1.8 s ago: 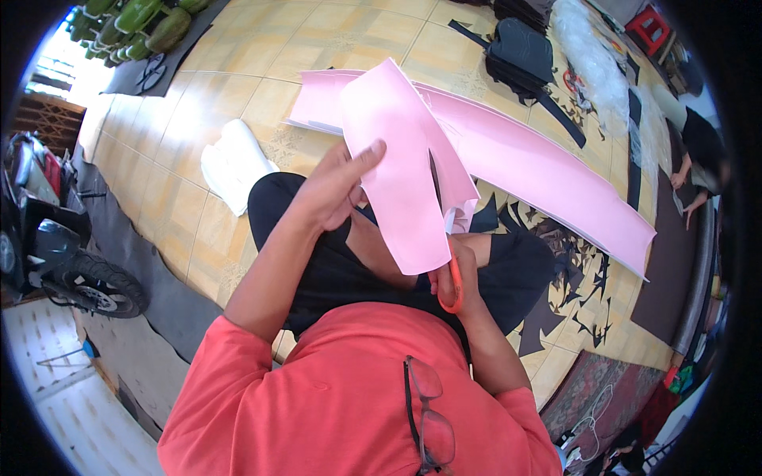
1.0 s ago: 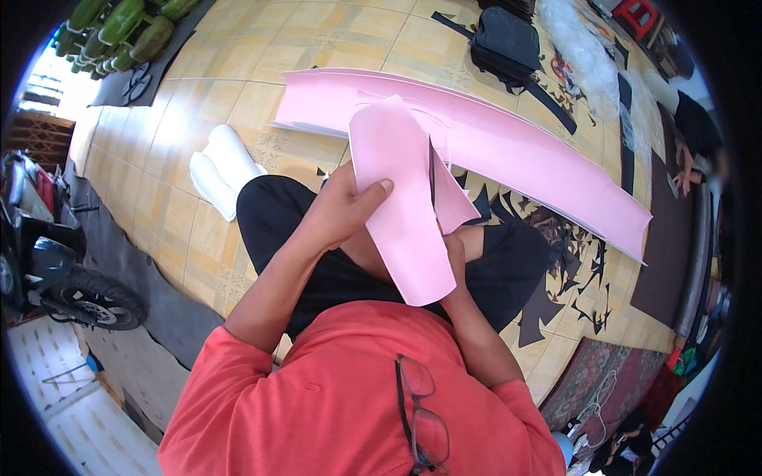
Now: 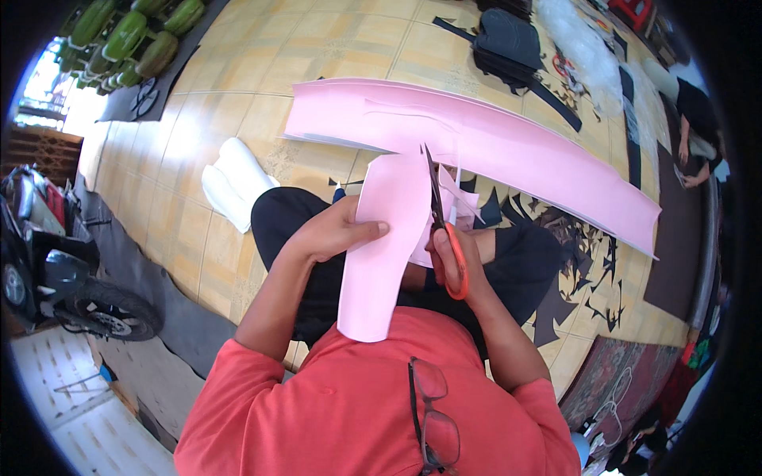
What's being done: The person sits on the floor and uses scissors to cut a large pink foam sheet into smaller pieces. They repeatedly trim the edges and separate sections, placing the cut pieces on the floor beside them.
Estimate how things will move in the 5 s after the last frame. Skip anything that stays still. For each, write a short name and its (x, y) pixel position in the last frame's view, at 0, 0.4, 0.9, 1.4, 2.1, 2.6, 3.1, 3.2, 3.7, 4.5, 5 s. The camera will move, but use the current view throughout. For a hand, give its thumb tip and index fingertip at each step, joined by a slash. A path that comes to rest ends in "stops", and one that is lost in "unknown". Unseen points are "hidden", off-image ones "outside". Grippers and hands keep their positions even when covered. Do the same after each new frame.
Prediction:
orange-handled scissors: (441, 226) (452, 218) (466, 159) (450, 200) (509, 235) (508, 231) (505, 231) (501, 231) (504, 227) stops
narrow pink foam piece: (383, 244) (350, 245) (380, 215) (210, 180) (224, 190) stops
jagged pink foam offcut: (457, 212) (457, 212) (457, 212) (457, 212) (457, 212) (477, 213) (465, 208) stops
thin pink foam trimmings: (411, 114) (411, 114) (411, 114) (411, 114) (411, 114) (411, 114) (405, 117) (403, 119) (415, 171) hidden hidden
left hand: (388, 231)/(396, 221) (362, 231)/(375, 214) (353, 251)/(360, 224) (226, 186)/(214, 172) (336, 132)/(327, 116) (469, 227)/(472, 206) (433, 130)/(421, 105) (432, 131)/(419, 104) (447, 201)/(449, 184) (381, 146)/(383, 158) (349, 151)/(322, 145)
right hand: (438, 232)/(434, 249) (458, 225)/(459, 254) (439, 170)/(437, 159) (436, 205)/(434, 210) (490, 237)/(486, 243) (491, 231)/(484, 235) stops

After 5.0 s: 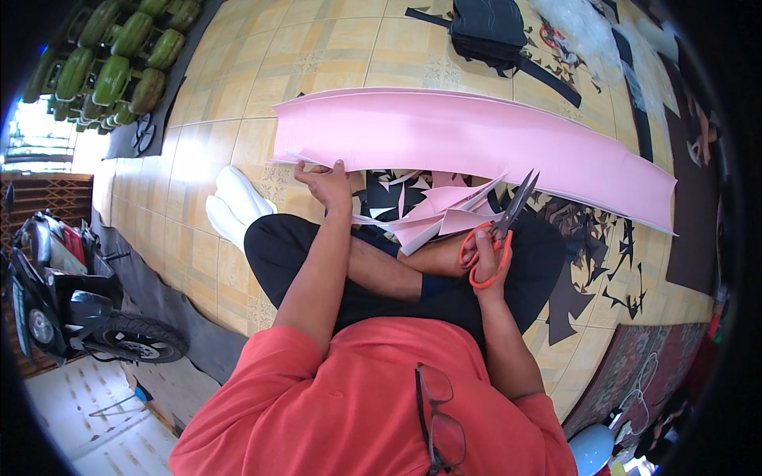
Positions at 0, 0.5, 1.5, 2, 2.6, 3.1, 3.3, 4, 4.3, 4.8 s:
orange-handled scissors: (501, 227) (499, 225) (422, 257) (414, 245) (414, 249) (410, 244) (408, 246) (404, 246) (405, 249) (400, 253)
long pink foam sheet: (476, 136) (469, 136) (467, 128) (445, 139) (450, 148) (451, 161) (447, 170) (431, 174) (422, 177) (422, 186)
left hand: (338, 165)/(310, 163) (378, 167)/(386, 165) (372, 180)/(370, 161) (370, 200)/(367, 179) (366, 208)/(366, 189) (357, 223)/(360, 205) (350, 232)/(353, 213) (336, 254)/(344, 239) (331, 268)/(341, 254) (300, 396)/(334, 367)
right hand: (484, 231)/(478, 238) (479, 230)/(477, 234) (418, 259)/(401, 279) (404, 254)/(399, 262) (415, 253)/(398, 280) (411, 251)/(396, 276) (410, 255)/(394, 279) (408, 251)/(395, 275) (405, 256)/(404, 276) (393, 263)/(401, 275)

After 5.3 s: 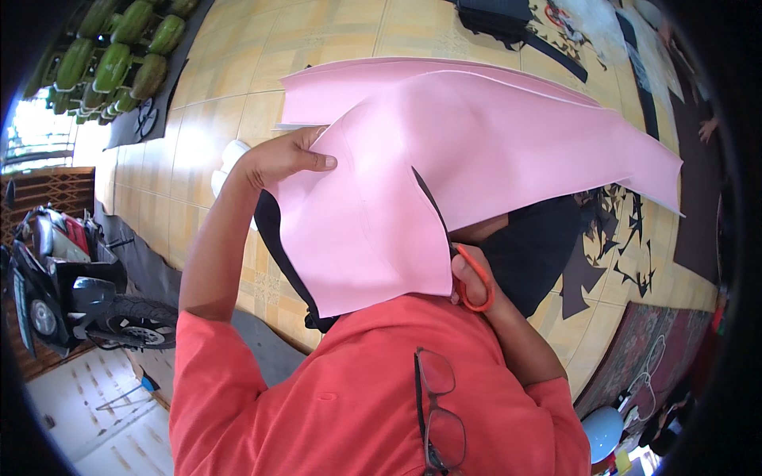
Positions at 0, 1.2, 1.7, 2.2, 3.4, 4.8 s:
orange-handled scissors: (452, 245) (418, 197) (417, 218) (416, 190) (538, 132) (450, 196)
long pink foam sheet: (464, 155) (459, 165) (463, 168) (560, 140) stops
wide pink foam panel: hidden hidden hidden (331, 246) (390, 109) (362, 110)
left hand: (338, 161)/(351, 139) (328, 185)/(348, 157) (324, 200)/(345, 177) (310, 196)/(320, 175) (353, 169)/(362, 146) (345, 162)/(337, 139)
right hand: (453, 254)/(439, 274) (403, 257)/(402, 235) (409, 225)/(408, 238) (417, 198)/(415, 219) (508, 148)/(500, 138) (442, 210)/(441, 224)

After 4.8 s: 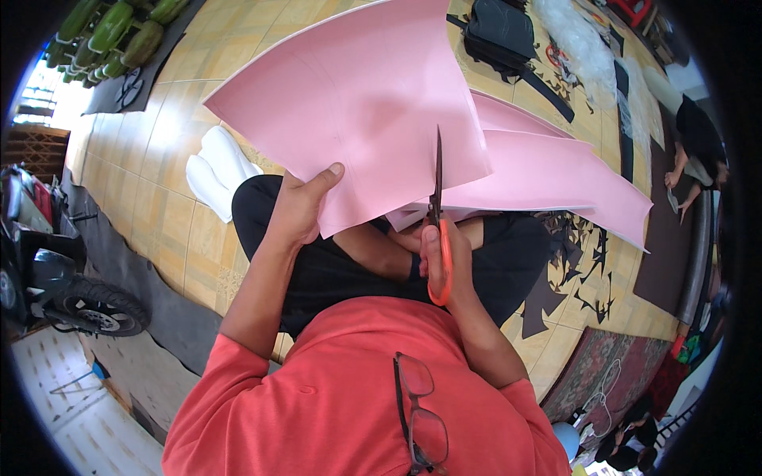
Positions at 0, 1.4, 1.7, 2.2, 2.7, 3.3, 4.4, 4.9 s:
orange-handled scissors: (437, 214) (438, 238) (442, 237) (451, 237) (446, 190) (444, 212) (457, 207) (458, 196)
wide pink foam panel: (363, 119) (363, 181) (362, 178) (378, 198) (379, 207) (367, 220) (342, 230) (359, 159)
curled pink foam offcut strip: hidden hidden hidden hidden hidden (469, 174) (444, 161) (444, 161)
left hand: (340, 168)/(332, 143) (299, 198)/(324, 179) (307, 136)/(312, 124) (332, 149)/(331, 139) (340, 162)/(339, 155) (342, 173)/(340, 164) (337, 169)/(339, 157) (297, 122)/(312, 121)
right hand: (428, 227)/(423, 240) (433, 245)/(431, 265) (438, 251)/(436, 268) (434, 247)/(435, 250) (427, 234)/(426, 233) (438, 217)/(431, 227) (463, 212)/(453, 240) (430, 211)/(421, 202)

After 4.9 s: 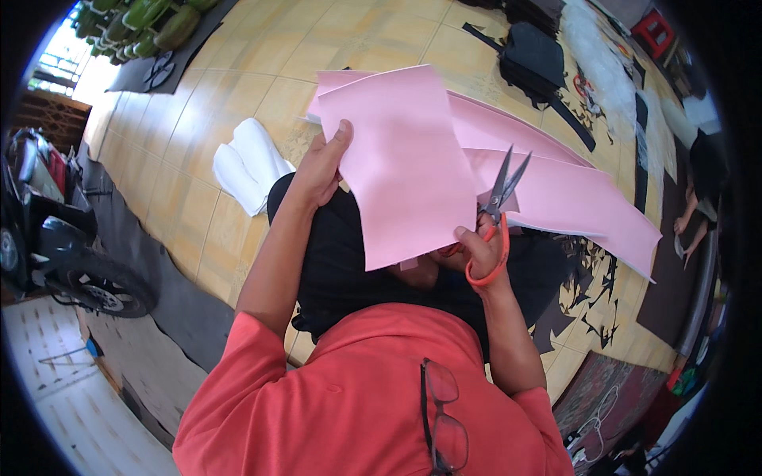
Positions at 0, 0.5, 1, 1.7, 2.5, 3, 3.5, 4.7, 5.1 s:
orange-handled scissors: (493, 213) (503, 199) (532, 193) (497, 190) (484, 203) (494, 211) (490, 207) (493, 218) (508, 230)
wide pink foam panel: (405, 167) (388, 210) (412, 180) (423, 228) (396, 230) (373, 194) (379, 162) (247, 165) (250, 161)
curled pink foam offcut strip: (482, 170) (482, 170) (484, 208) (479, 206) stops
left hand: (350, 123)/(361, 124) (316, 132)/(340, 134) (352, 179)/(359, 152) (391, 183)/(401, 176) (368, 187)/(377, 185) (336, 149)/(345, 143) (328, 145)/(334, 131) (249, 195)/(248, 185) (264, 199)/(258, 186)
right hand: (466, 224)/(457, 215) (480, 228)/(468, 207) (528, 191)/(508, 193) (465, 207)/(466, 185) (472, 214)/(477, 210) (500, 212)/(476, 232) (459, 226)/(458, 215) (467, 236)/(468, 227) (481, 243)/(479, 238)

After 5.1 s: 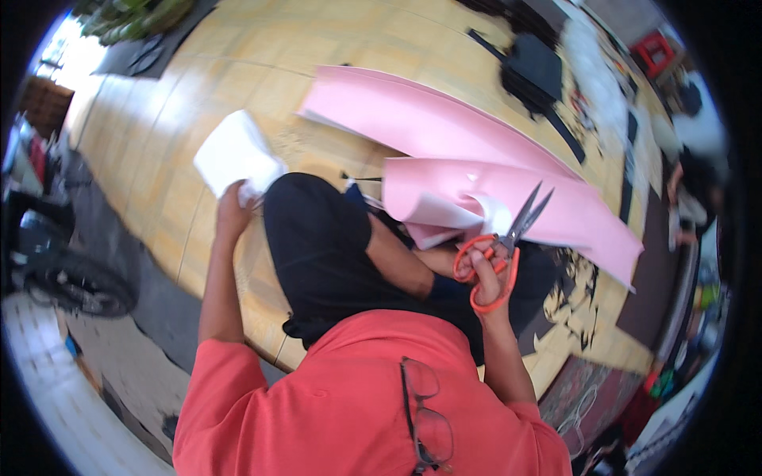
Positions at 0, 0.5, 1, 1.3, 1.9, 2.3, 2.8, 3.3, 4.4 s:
orange-handled scissors: (506, 244) (524, 266) (532, 246) (607, 308) (572, 293) (501, 273) (435, 246) (433, 245) (441, 249)
long pink foam sheet: (518, 202) (518, 202) (518, 202) (518, 202) (517, 204) (501, 180) (497, 173) (492, 179) (483, 191)
curled pink foam offcut strip: (467, 214) (467, 214) (491, 235) (588, 275) (569, 297) (555, 312) stops
left hand: (251, 197)/(245, 182) (430, 228)/(443, 203) (430, 249)/(441, 231) (465, 312)/(476, 273) (449, 215)/(445, 212) (411, 190)/(409, 177) (419, 181)/(415, 167) (422, 197)/(417, 176) (403, 219)/(404, 207)
right hand: (479, 255)/(476, 250) (503, 263)/(506, 261) (510, 247)/(518, 245) (598, 292)/(599, 294) (558, 287)/(556, 290) (513, 276)/(476, 285) (434, 248)/(406, 258) (431, 249)/(410, 260) (449, 254)/(419, 272)

